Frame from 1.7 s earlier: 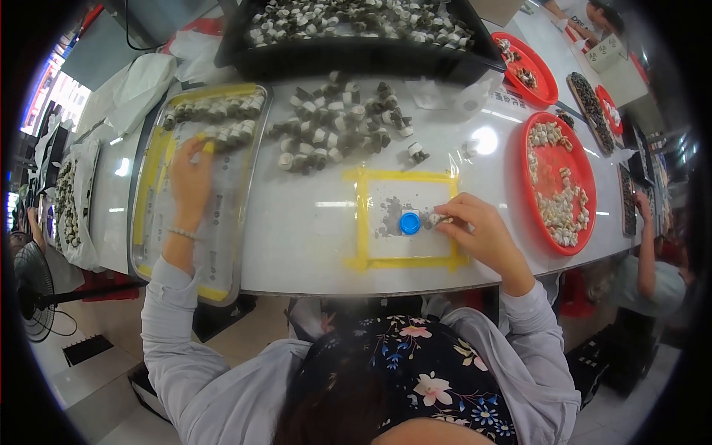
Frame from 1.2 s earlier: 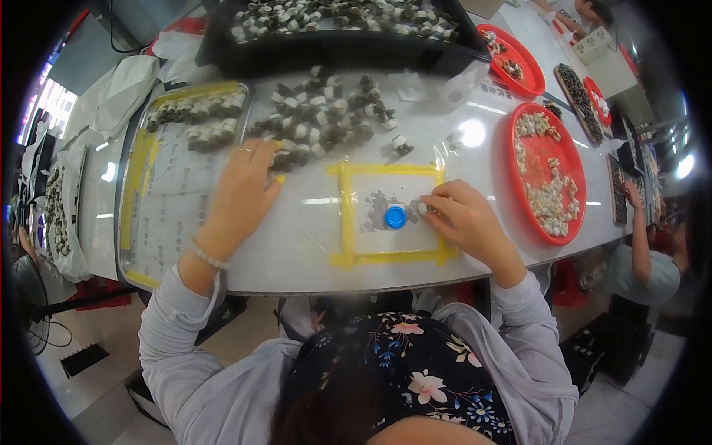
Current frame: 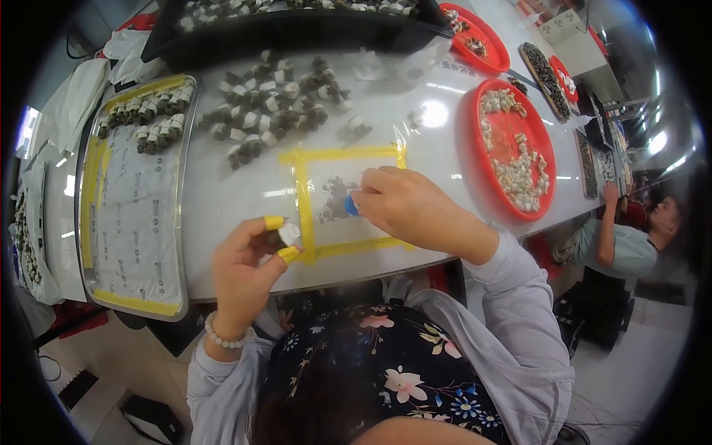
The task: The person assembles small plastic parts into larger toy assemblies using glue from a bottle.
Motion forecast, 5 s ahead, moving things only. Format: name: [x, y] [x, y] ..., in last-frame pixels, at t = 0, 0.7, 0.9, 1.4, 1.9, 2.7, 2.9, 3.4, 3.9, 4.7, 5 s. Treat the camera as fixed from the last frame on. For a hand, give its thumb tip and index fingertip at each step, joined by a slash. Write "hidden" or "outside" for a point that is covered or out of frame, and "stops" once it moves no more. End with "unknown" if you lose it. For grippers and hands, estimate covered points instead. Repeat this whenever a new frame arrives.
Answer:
white and gold toy torso: [357, 202] [367, 214] [361, 219] [356, 231] [301, 231] [131, 136] stops
white and olive toy legs: [284, 236] [340, 228] [342, 230] [343, 237] [276, 242] [130, 152] [122, 153] [132, 147] stops
white and gold toy torso: hidden hidden hidden hidden hidden [424, 182] [393, 193] [396, 193] [367, 204] stops
white and olive toy legs: [239, 156] [239, 156] [239, 156] [239, 156] [239, 156] [239, 156] [239, 156] [238, 155] [276, 236] [324, 227] [327, 227]
left hand: [293, 253]/[281, 223] [336, 243]/[332, 217] [337, 243]/[333, 217] [337, 247]/[337, 226] [276, 256]/[267, 228] [129, 157]/[121, 149] [131, 159]/[121, 147] [243, 168]/[236, 142] [278, 255]/[270, 219] [318, 243]/[316, 214] [319, 240]/[318, 216]
right hand: [371, 211]/[371, 204] [374, 222]/[363, 202] [370, 227]/[359, 206] [367, 236]/[355, 219] [470, 155]/[467, 140] [438, 187]/[427, 166] [414, 202]/[398, 187] [401, 200]/[395, 181] [373, 214]/[363, 197] unknown

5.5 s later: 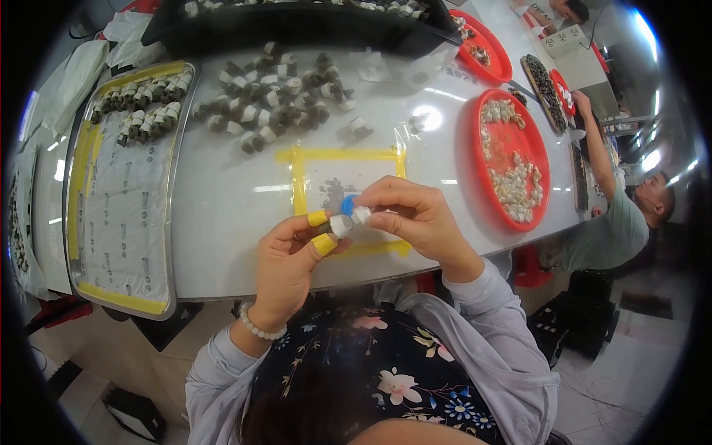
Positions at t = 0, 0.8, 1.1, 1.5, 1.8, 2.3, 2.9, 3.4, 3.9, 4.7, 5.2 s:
translucent white glue bottle: [421, 70] [421, 70] [421, 70] [421, 70] [433, 67] [410, 205] [400, 210] [398, 210] [386, 205] [395, 206] [445, 101]
white and gold toy torso: [360, 215] [353, 229] [344, 223] hidden hidden hidden [120, 123] stops
white and olive toy legs: [336, 227] [340, 234] [326, 229] [96, 182] [110, 145] [112, 136] [118, 139] stops
left hand: [328, 237]/[329, 214] [335, 245]/[335, 225] [318, 240]/[318, 221] [112, 183]/[104, 167] [113, 144]/[105, 135] [115, 140]/[109, 126] [232, 239]/[211, 188] [253, 202]/[239, 155] [244, 190]/[239, 144] stops
right hand: [370, 220]/[357, 203] [363, 236]/[349, 216] [367, 219]/[349, 197] [422, 79]/[445, 62] [419, 79]/[423, 70] [407, 218]/[408, 195] [401, 226]/[411, 203] [401, 223]/[417, 203] [401, 215]/[414, 201] [407, 219]/[419, 198] [438, 111]/[439, 90]

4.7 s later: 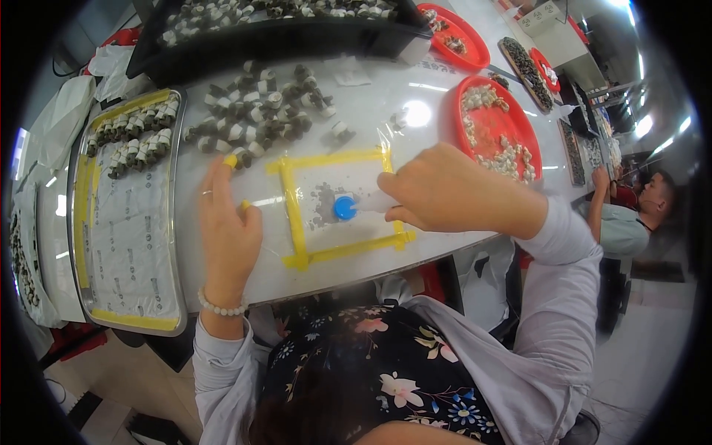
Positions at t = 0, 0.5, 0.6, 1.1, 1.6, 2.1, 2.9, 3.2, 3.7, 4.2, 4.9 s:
translucent white glue bottle: [382, 201] [422, 94] [421, 69] [401, 70] stops
white and olive toy legs: [241, 158] [241, 158] [241, 158] [241, 158] [241, 158] [241, 158] [250, 183] [241, 188] [283, 215] [303, 227] [314, 234]
white and gold toy torso: hidden hidden hidden hidden hidden hidden hidden [510, 174] [418, 184] [377, 199] [353, 206]
left hand: [240, 206]/[227, 163] [240, 208]/[230, 163] [241, 205]/[233, 158] [236, 210]/[231, 171] [234, 210]/[230, 163] [235, 205]/[233, 158] [236, 203]/[234, 178] [231, 208]/[230, 182] [275, 226]/[279, 193] [286, 233]/[290, 206] [309, 244]/[307, 223]
right hand: [397, 213]/[406, 192] [416, 105]/[416, 85] [408, 80]/[412, 66] [461, 80]/[462, 74] [472, 97]/[474, 97] [506, 149]/[508, 149] [510, 168]/[510, 154] [512, 178]/[513, 172] [419, 196]/[419, 177] [388, 209]/[379, 193] [365, 211]/[353, 198]

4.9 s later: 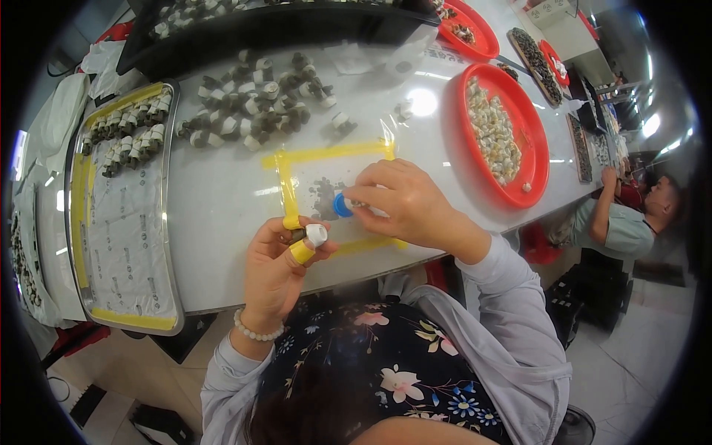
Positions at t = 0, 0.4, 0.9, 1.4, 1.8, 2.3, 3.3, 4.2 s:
white and olive toy legs: [311, 235] [310, 233] [318, 232] [323, 234] [325, 234] [327, 239] [242, 241] [89, 167]
white and gold toy torso: [354, 202] [344, 206] [345, 203] [347, 204] [339, 222] [336, 232] [255, 219] hidden
white and gold toy torso: [527, 187] [527, 187] [527, 187] [527, 187] [527, 187] [527, 187] [525, 184] [392, 190]
left hand: [306, 244]/[305, 221] [307, 248]/[302, 218] [315, 250]/[310, 217] [320, 251]/[314, 223] [323, 252]/[318, 222] [326, 252]/[322, 230] [247, 255]/[224, 231] [113, 179]/[100, 155]
right hand: [366, 208]/[354, 195] [361, 211]/[348, 200] [364, 209]/[349, 195] [367, 208]/[353, 196] [359, 229]/[343, 209] [355, 237]/[338, 220] [524, 185]/[529, 183] [403, 200]/[396, 184]

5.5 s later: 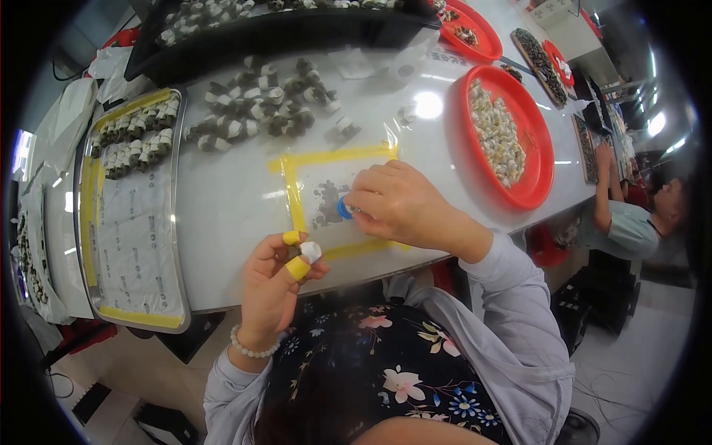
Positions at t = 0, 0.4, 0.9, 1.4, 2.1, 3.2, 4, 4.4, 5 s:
white and gold toy torso: [353, 208] [353, 205] [352, 206] [340, 233] [348, 237] [89, 184] hidden hidden [104, 163]
white and olive toy legs: [307, 253] [325, 242] [330, 242] [330, 243] [331, 244] [85, 201] hidden hidden [105, 176]
white and gold toy torso: hidden hidden hidden hidden hidden [456, 165] [394, 194] [390, 201] [348, 208]
white and olive toy legs: hidden hidden hidden hidden hidden hidden hidden [230, 125] [267, 237]
left hand: [302, 260]/[302, 236] [322, 255]/[318, 230] [327, 256]/[322, 234] [327, 257]/[320, 233] [329, 257]/[326, 241] [96, 198]/[88, 192] [131, 158]/[119, 138] [232, 141]/[234, 115] [251, 237]/[268, 212]
right hand: [367, 213]/[357, 204] [365, 210]/[355, 198] [368, 210]/[356, 198] [358, 241]/[344, 224] [357, 243]/[343, 227] [456, 169]/[454, 152] [403, 203]/[399, 186] [399, 209]/[392, 191] [359, 213]/[349, 201]

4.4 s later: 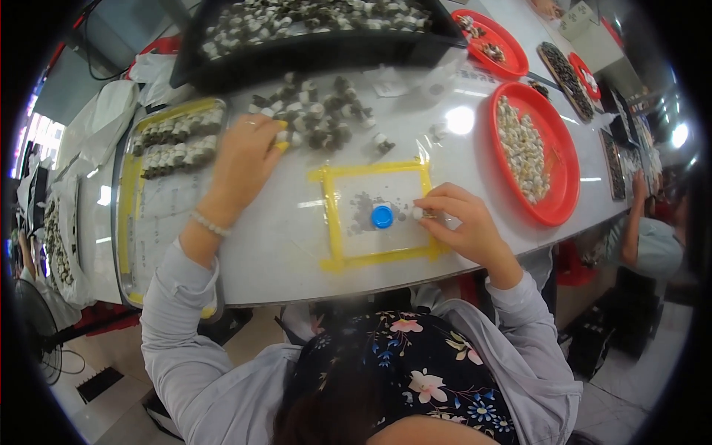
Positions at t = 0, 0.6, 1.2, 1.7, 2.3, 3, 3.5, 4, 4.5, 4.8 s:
white and gold toy torso: [421, 212] [382, 218] [388, 213] [383, 219] [375, 244] [353, 241] hidden hidden hidden hidden
white and olive toy legs: [274, 135] [305, 240] [358, 242] [361, 245] [363, 249] [338, 252] [130, 227] [134, 170] hidden hidden
white and olive toy legs: hidden [272, 167] [272, 167] [272, 167] [272, 167] [272, 167] [272, 167] [272, 167] [275, 170] [275, 192]
white and gold toy torso: hidden hidden hidden hidden hidden hidden [548, 196] [432, 212] [424, 212] [426, 214]
left hand: [275, 149]/[277, 126] [290, 238]/[307, 217] [349, 249]/[352, 233] [356, 254]/[354, 234] [358, 259]/[358, 241] [336, 265]/[329, 240] [142, 225]/[133, 211] [138, 170]/[133, 167] [277, 184]/[279, 156] [279, 205]/[277, 187]
right hand: [429, 221]/[423, 204] [391, 223]/[383, 211] [399, 222]/[385, 206] [396, 228]/[380, 209] [387, 250]/[371, 233] [527, 180]/[528, 169] [548, 190]/[553, 182] [436, 217]/[434, 205] [432, 219]/[428, 201] [430, 222]/[424, 203]

